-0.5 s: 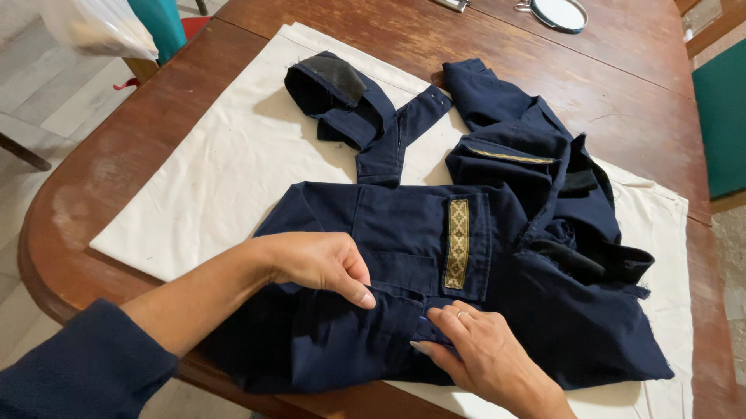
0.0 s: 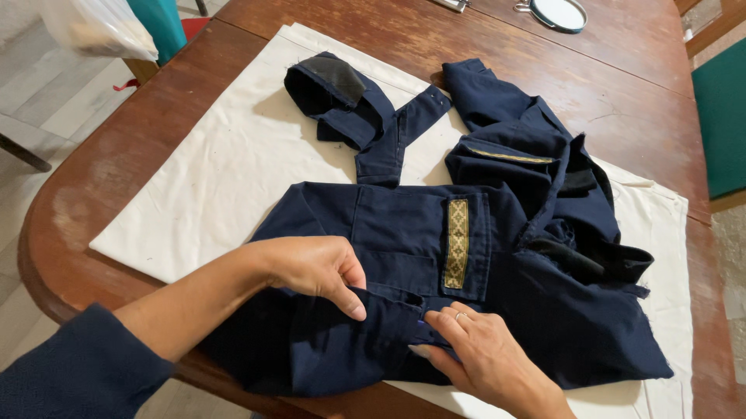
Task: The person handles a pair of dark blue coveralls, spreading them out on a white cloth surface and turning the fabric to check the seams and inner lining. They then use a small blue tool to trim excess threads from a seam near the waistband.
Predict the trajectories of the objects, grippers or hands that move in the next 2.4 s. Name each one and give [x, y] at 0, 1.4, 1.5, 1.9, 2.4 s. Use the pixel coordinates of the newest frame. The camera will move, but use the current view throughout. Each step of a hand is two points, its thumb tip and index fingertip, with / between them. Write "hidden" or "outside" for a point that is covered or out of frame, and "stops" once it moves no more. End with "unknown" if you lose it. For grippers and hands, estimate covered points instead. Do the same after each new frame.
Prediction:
left hand: [362, 318]/[345, 312] [376, 308]/[356, 310] [377, 308]/[358, 311] [368, 309]/[352, 311] [368, 311]/[347, 312]

